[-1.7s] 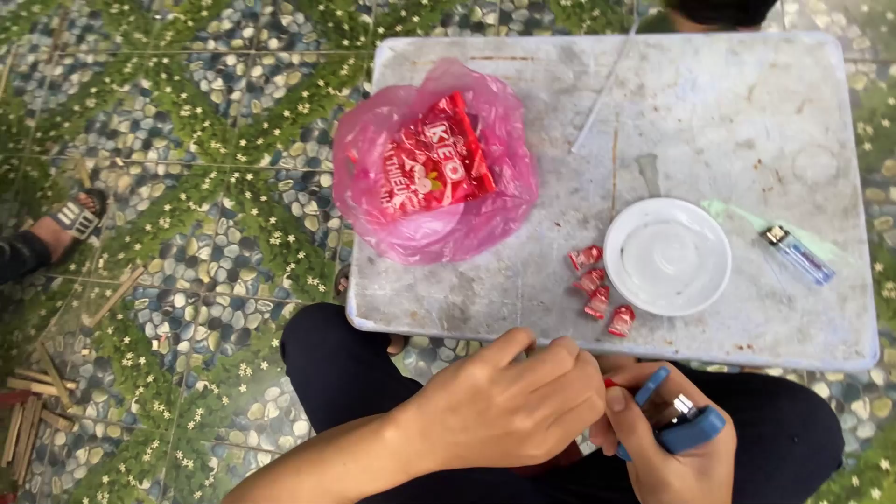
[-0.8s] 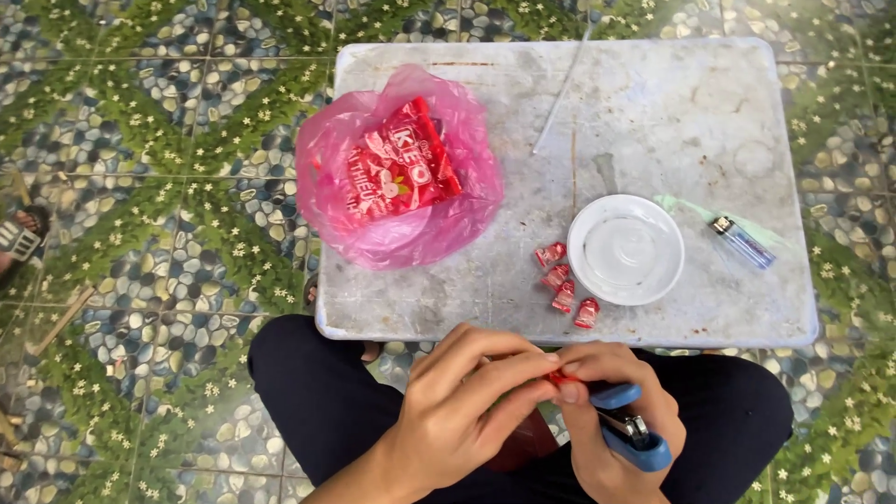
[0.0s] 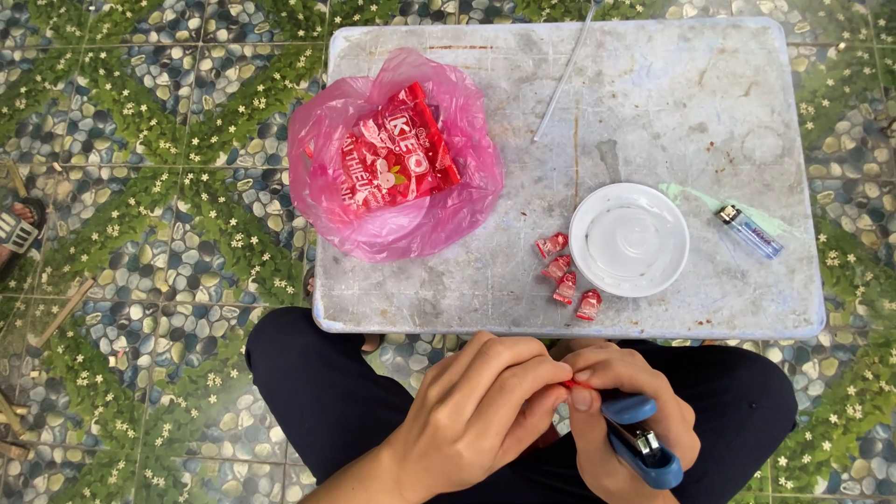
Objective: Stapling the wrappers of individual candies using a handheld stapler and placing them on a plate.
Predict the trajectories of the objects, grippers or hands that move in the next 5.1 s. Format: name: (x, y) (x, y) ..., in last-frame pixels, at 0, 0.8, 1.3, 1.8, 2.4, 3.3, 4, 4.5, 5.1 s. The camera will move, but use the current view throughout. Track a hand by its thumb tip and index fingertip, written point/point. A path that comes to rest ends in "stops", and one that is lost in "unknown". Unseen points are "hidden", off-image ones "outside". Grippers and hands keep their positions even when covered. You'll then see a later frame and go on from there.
blue handheld stapler: (643, 440) (635, 445) (632, 433) (604, 444) (611, 429) (649, 399) (626, 381) (595, 375) (623, 369)
small red wrapped candy: (571, 385) (567, 403) (564, 388) (550, 386) (549, 374) (562, 370) (547, 365) (524, 362) (562, 362)
left hand: (562, 385)/(560, 366) (549, 386)/(538, 386) (549, 376)/(541, 378) (527, 369)/(518, 375) (531, 364)/(513, 367) (558, 376)/(547, 369) (532, 367)/(523, 373) (493, 352)/(486, 366) (324, 366)/(327, 373)
right hand: (579, 389)/(585, 379) (567, 402)/(574, 399) (568, 393)/(576, 386) (549, 389)/(559, 383) (552, 377)/(562, 376) (568, 374)/(572, 366) (552, 365)/(553, 373) (533, 357)/(537, 364) (568, 355)/(568, 365)

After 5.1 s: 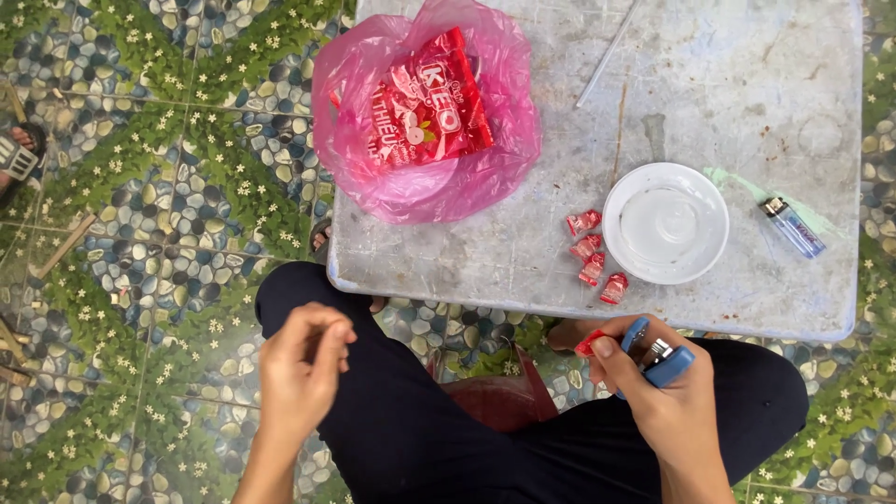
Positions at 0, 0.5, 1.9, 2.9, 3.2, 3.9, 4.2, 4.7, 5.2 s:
blue handheld stapler: (655, 356) (644, 344) (680, 411) (684, 438) (666, 435) (696, 399) (694, 410) (709, 432) (709, 427)
small red wrapped candy: (589, 343) (583, 327) (611, 362) (604, 380) (609, 375) (615, 373) (589, 376) (602, 379) (631, 385)
left hand: (340, 325)/(343, 331) (300, 352)/(268, 319) (596, 362)/(602, 348) (595, 371)/(604, 368) (593, 363)/(606, 360) (607, 366)/(623, 353) (610, 377)/(611, 374) (623, 377)/(631, 376) (625, 388)/(638, 377)
right hand: (598, 336)/(596, 346) (595, 319)/(593, 325) (620, 366)/(620, 368) (617, 379)/(620, 377) (607, 382)/(612, 370) (621, 364)/(621, 382) (620, 378)/(611, 391) (630, 394)/(629, 385) (632, 385)/(625, 405)

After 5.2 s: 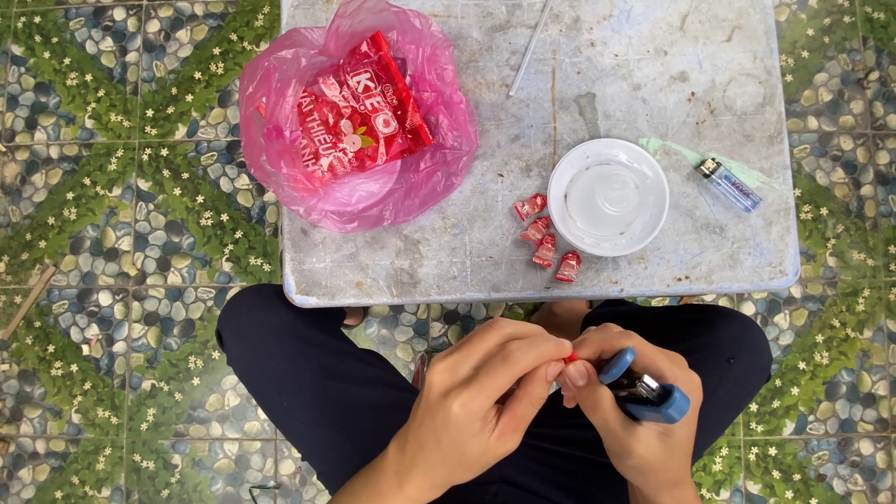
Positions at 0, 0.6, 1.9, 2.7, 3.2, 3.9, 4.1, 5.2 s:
blue handheld stapler: (644, 388) (631, 384) (631, 356) (618, 388) (617, 379) (638, 376) (642, 376) (632, 364)
small red wrapped candy: (566, 358) (547, 360) (534, 341) (518, 354) (512, 351) (530, 350) (539, 355) (567, 345)
left hand: (554, 362)/(565, 349) (545, 355)/(548, 357) (550, 345)/(553, 339) (537, 358)/(535, 356) (531, 353)/(527, 355) (551, 350)/(553, 346) (552, 364)/(558, 347) (578, 350)/(586, 347)
right hand: (570, 359)/(568, 379) (558, 366)/(561, 372) (566, 331)/(563, 344) (553, 350)/(558, 359) (550, 345)/(558, 357) (570, 335)/(575, 345) (575, 335)/(579, 345) (600, 404)/(611, 324)

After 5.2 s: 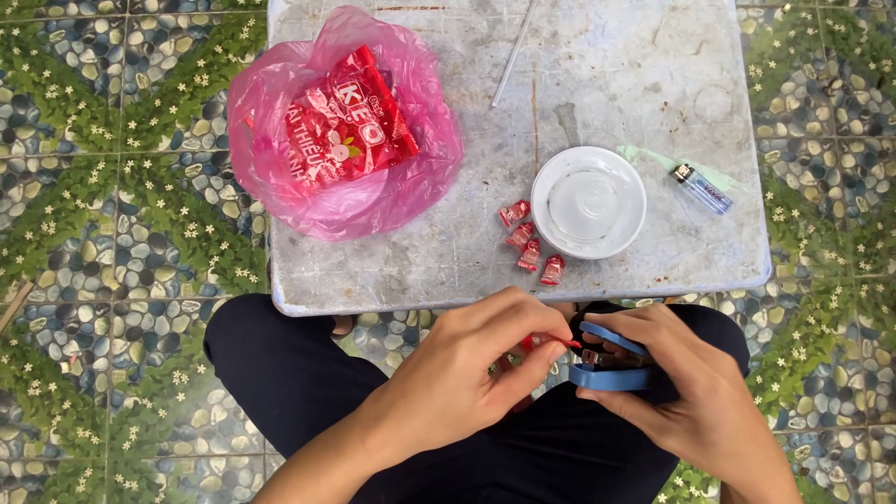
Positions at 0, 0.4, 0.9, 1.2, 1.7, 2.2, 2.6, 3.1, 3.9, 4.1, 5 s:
blue handheld stapler: (612, 360) (611, 368) (606, 377) (602, 376) (596, 379) (594, 378) (596, 378) (601, 379) (645, 366) (651, 375) (629, 389)
small red wrapped candy: (547, 342) (567, 352) (571, 362) (575, 354) (569, 357) (567, 360) (569, 359) (574, 361) (547, 332) (562, 341) (535, 346)
left hand: (557, 347)/(565, 343) (558, 353)/(574, 351) (536, 357)/(568, 349) (559, 367)/(565, 352) (555, 365)/(563, 356) (550, 359)/(572, 349) (553, 357)/(577, 344) (553, 359)/(579, 350) (555, 342)/(557, 317) (569, 349)/(577, 329) (557, 342)/(562, 338)
right hand: (583, 400)/(591, 322) (582, 408)/(596, 326) (577, 419)/(588, 341) (572, 408)/(590, 335) (573, 407)/(592, 333) (570, 408)/(582, 337) (568, 414)/(580, 337) (573, 418)/(579, 345) (602, 386)/(599, 324) (587, 349)/(581, 356) (574, 345)/(580, 335)

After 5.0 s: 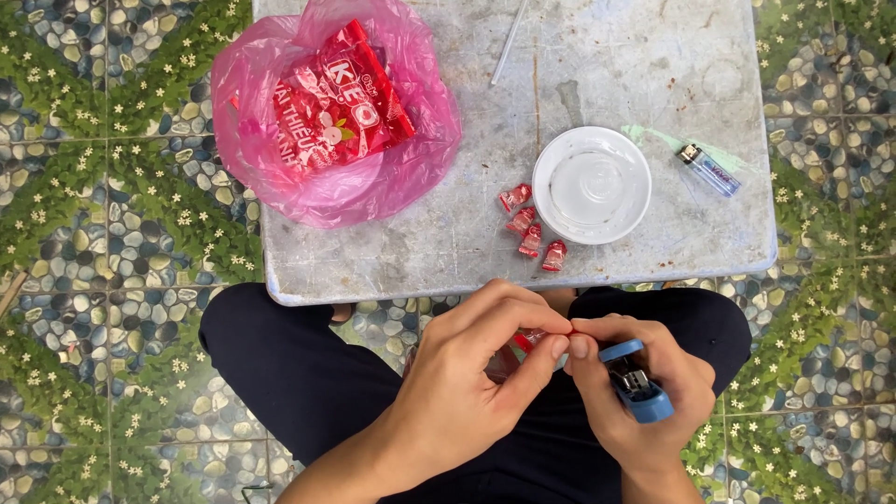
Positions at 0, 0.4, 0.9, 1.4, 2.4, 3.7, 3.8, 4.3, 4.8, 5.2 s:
blue handheld stapler: (636, 382) (640, 355) (627, 339) (608, 360) (608, 381) (608, 373) (603, 373) (604, 373) (605, 371) (595, 357)
small red wrapped candy: (539, 339) (542, 335) (526, 320) (533, 330) (574, 356) (570, 351) (575, 352) (571, 350) (572, 349) (554, 341)
left hand: (562, 336)/(567, 332) (552, 340)/(566, 321) (546, 324)/(551, 319) (547, 340)/(551, 328) (542, 350)/(574, 332) (535, 352)/(565, 336) (540, 354)/(569, 343) (537, 355)/(566, 341) (549, 354)/(565, 343) (576, 402)/(581, 305)
right hand: (578, 336)/(585, 326) (576, 326)/(570, 335) (564, 315)/(560, 327) (591, 394)/(601, 312) (583, 426)/(599, 348) (589, 413)/(603, 344) (579, 411)/(594, 343) (584, 411)/(599, 343) (584, 409)/(599, 344) (573, 393)/(588, 333)

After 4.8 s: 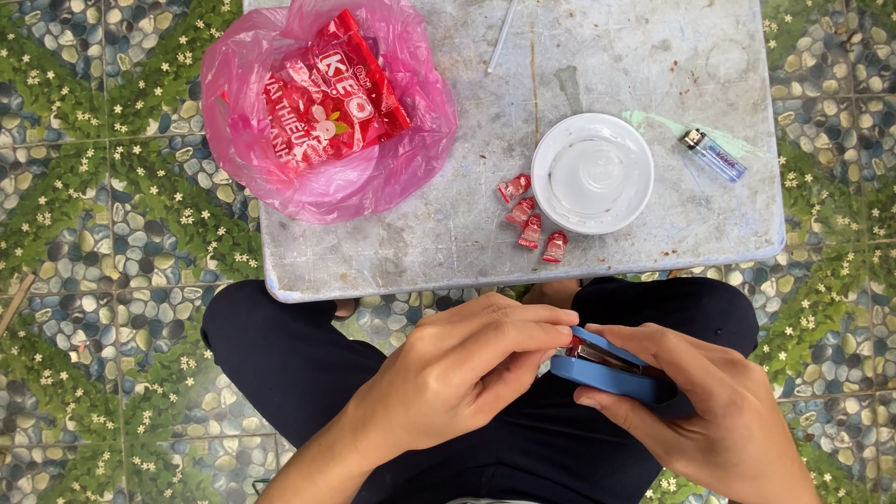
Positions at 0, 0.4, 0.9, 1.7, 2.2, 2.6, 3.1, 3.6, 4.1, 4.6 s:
blue handheld stapler: (608, 364) (596, 351) (571, 329) (577, 309) (578, 320) (595, 299) (602, 278) (587, 363) (580, 386) (530, 345)
small red wrapped candy: (571, 344) (553, 336) (521, 318) (535, 294) (539, 303) (504, 283) (486, 286) (477, 329) hidden hidden
left hand: (547, 350)/(563, 338) (576, 398)/(580, 298) (560, 358)/(565, 309) (524, 293)/(531, 283) (522, 304)/(517, 293) (480, 282)/(475, 289) (461, 285)/(463, 298) (453, 323)/(454, 305) (476, 377)/(515, 378) (547, 372)/(525, 328)
right hand: (586, 403)/(600, 337) (575, 387)/(589, 326) (561, 346)/(563, 304) (554, 342)/(575, 278) (553, 359)/(568, 289) (580, 334)/(593, 275) (611, 312)/(587, 252) (601, 377)/(582, 333) (595, 398)/(571, 355) (545, 358)/(521, 325)

